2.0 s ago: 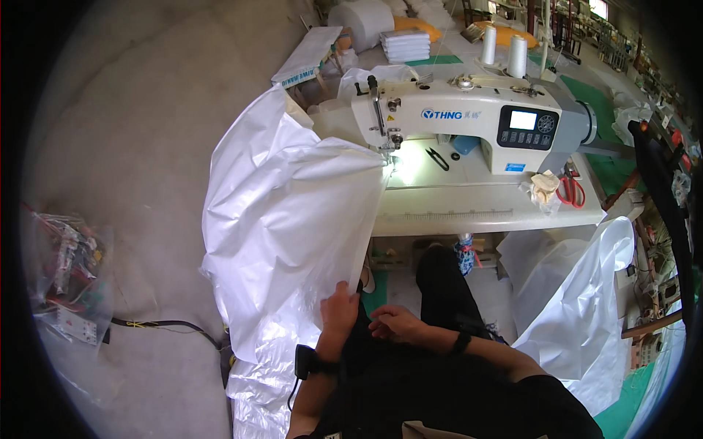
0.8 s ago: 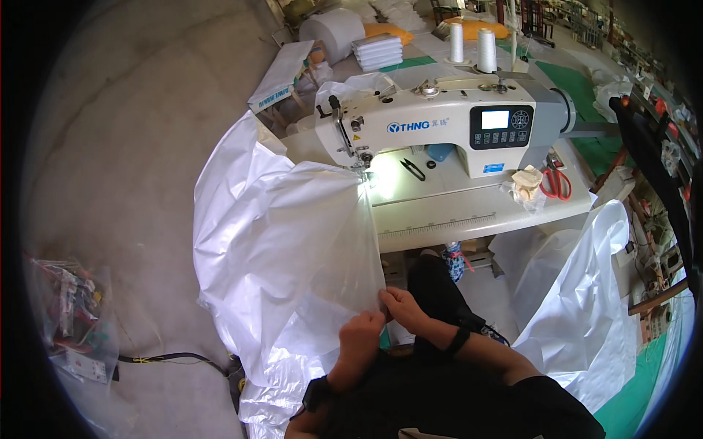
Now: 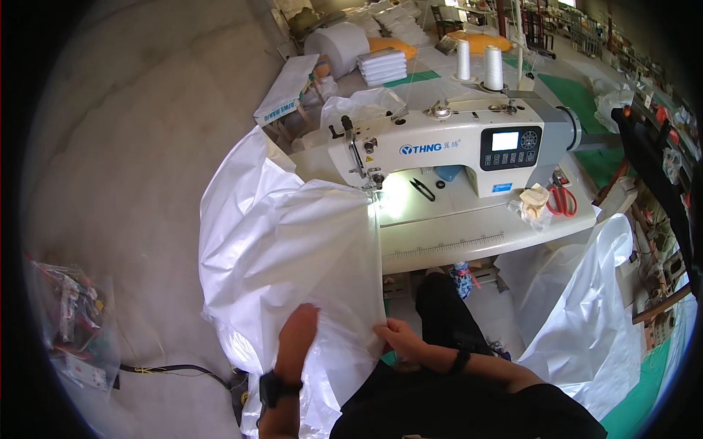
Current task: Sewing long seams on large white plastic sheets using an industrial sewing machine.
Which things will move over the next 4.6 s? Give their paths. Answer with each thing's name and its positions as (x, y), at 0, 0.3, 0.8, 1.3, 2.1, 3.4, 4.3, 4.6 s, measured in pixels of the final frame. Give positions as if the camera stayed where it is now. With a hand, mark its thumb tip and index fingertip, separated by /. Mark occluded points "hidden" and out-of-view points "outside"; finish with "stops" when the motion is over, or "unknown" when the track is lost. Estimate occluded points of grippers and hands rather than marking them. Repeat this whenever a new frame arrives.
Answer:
left hand: (318, 318)/(314, 312) (280, 295)/(283, 274) (377, 319)/(378, 317) (372, 306)/(366, 307) (402, 316)/(395, 321) (377, 313)/(372, 316) (380, 295)/(380, 292) (307, 286)/(296, 272)
right hand: (376, 329)/(369, 329) (371, 332)/(366, 330) (382, 334)/(383, 335) (355, 335)/(348, 330) (381, 209)/(384, 202) (361, 344)/(357, 328) (379, 262)/(383, 243) (380, 251)/(381, 238)

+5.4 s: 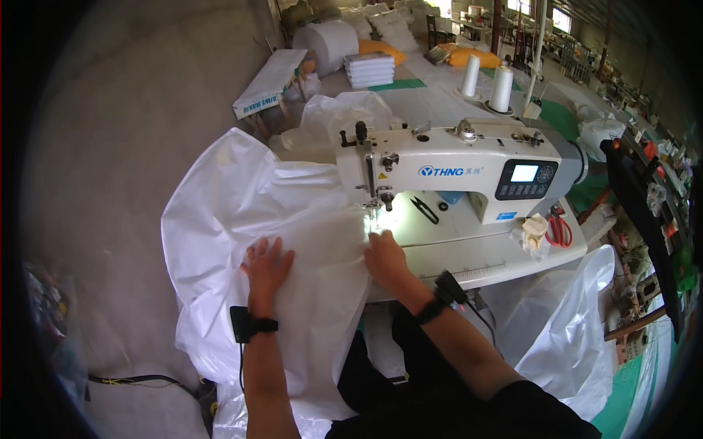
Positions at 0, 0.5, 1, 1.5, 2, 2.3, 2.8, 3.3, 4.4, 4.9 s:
large white plastic sheet: (267, 258) (270, 274) (245, 261) (267, 265) (258, 284) (255, 287) (254, 289) (256, 329) (271, 332) (268, 326)
left hand: (292, 256)/(278, 242) (294, 323)/(279, 313) (273, 279)/(269, 258) (238, 264)/(232, 253) (248, 266)/(231, 247) (307, 334)/(289, 303) (293, 343)/(284, 321) (204, 328)/(206, 315) (298, 407)/(293, 409) (312, 413)/(306, 411)
right hand: (371, 249)/(374, 245) (327, 316)/(325, 307) (282, 278)/(281, 270) (332, 394)/(318, 387) (358, 407)/(354, 402) (357, 379)/(361, 384) (348, 268)/(353, 271) (303, 364)/(291, 360) outside outside

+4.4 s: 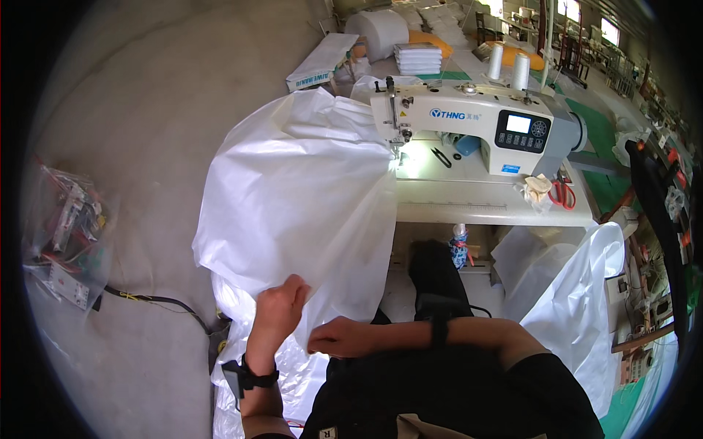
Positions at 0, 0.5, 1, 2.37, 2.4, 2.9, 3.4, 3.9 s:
large white plastic sheet: (299, 209) (297, 215) (298, 209) (295, 201) (297, 200) (299, 205) (303, 196) (307, 186)
left hand: (302, 286)/(297, 287) (313, 304)/(308, 304) (336, 323)/(336, 322) (352, 326)/(352, 326) (357, 327)/(356, 328) (379, 336)/(378, 332) (374, 300)/(372, 302) (388, 270)/(384, 273)
right hand: (314, 340)/(317, 345) (291, 355)/(289, 354) (342, 328)/(342, 323) (381, 308)/(390, 307) (388, 284)/(397, 284) (395, 184)/(398, 178) (393, 214)/(400, 194) (393, 212)/(400, 197)

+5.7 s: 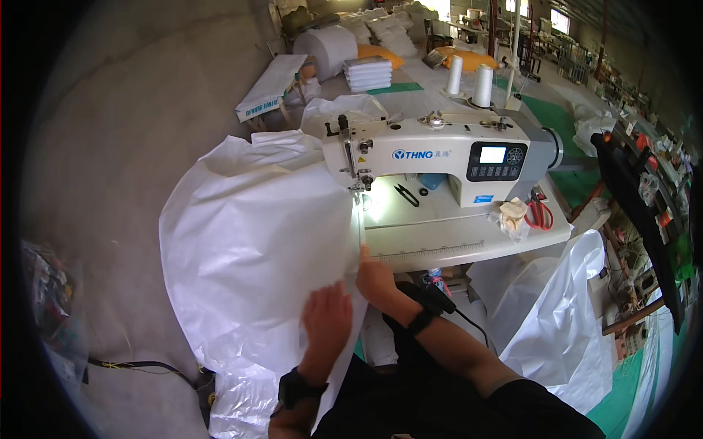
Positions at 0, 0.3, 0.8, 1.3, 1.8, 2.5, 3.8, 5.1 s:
large white plastic sheet: (261, 250) (260, 248) (258, 234) (265, 241) (268, 244) (275, 234) (274, 264) (277, 255)
left hand: (347, 301)/(341, 281) (288, 277)/(278, 250) (287, 246)/(276, 225) (277, 259)/(261, 239) (261, 256)/(252, 235) (275, 198)/(272, 184) (305, 266)/(303, 258) (272, 249)/(259, 237)
right hand: (365, 271)/(370, 244) (360, 269)/(364, 245) (361, 242)/(365, 221) (346, 300)/(363, 295) (372, 324)/(379, 319) (349, 369)/(349, 369) (374, 335)/(371, 336) (367, 333)/(356, 331)

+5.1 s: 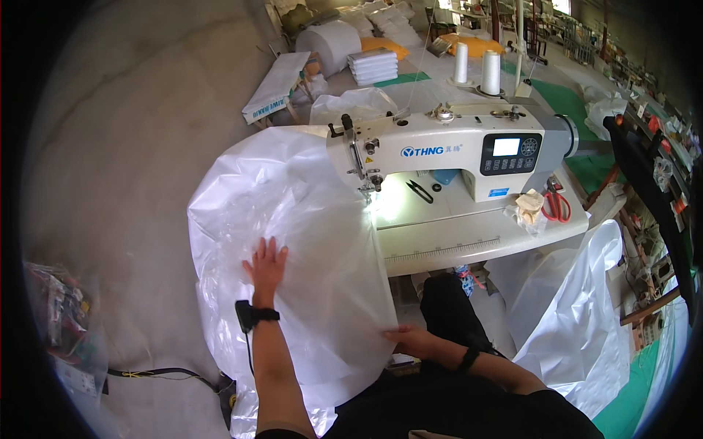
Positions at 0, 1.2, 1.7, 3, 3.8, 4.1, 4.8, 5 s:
large white plastic sheet: (291, 258) (286, 251) (286, 251) (279, 238) (284, 270) (283, 285) (290, 275) (299, 265)
left hand: (285, 251)/(272, 239) (378, 298)/(373, 298) (363, 246)/(370, 237) (324, 234)/(322, 226) (273, 402)/(261, 395) (184, 407)/(188, 411) (297, 275)/(295, 269) (349, 303)/(347, 304)
right hand: (384, 333)/(373, 331) (378, 276)/(382, 276) (387, 287)/(388, 262) (360, 260)/(365, 255) (392, 308)/(391, 308) (445, 325)/(445, 325) (412, 316)/(411, 315) (415, 319)/(410, 321)

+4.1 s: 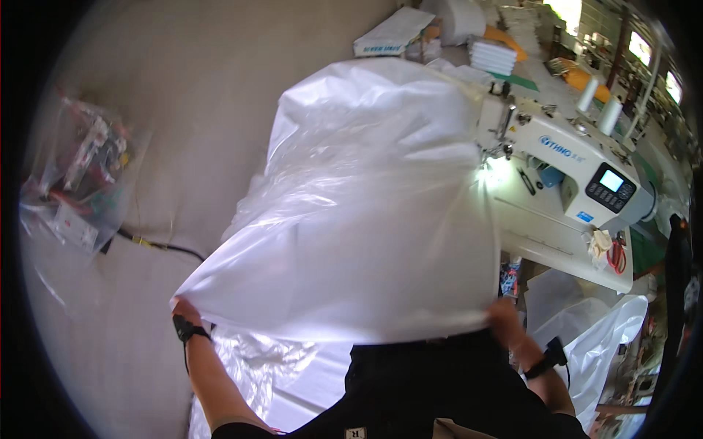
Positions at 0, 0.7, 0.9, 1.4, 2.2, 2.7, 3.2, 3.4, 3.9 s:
large white plastic sheet: (362, 209) (382, 200) (396, 195) (398, 195) (403, 170) (391, 182) (386, 177) (387, 175) (386, 164)
left hand: (184, 293)/(185, 299) (390, 204)/(391, 197) (434, 251)/(432, 251) (386, 207)/(378, 188) (425, 212)/(422, 201) (459, 279)/(454, 276) (465, 189)/(471, 180) (456, 199)/(463, 190) (397, 180)/(385, 166)
right hand: (493, 314)/(493, 314) (469, 292)/(467, 290) (474, 295)/(467, 295) (470, 306)/(461, 302) (453, 299)/(438, 299) (461, 245)/(456, 245) (469, 246)/(474, 232) (464, 258)/(472, 235) (462, 224)/(471, 206)

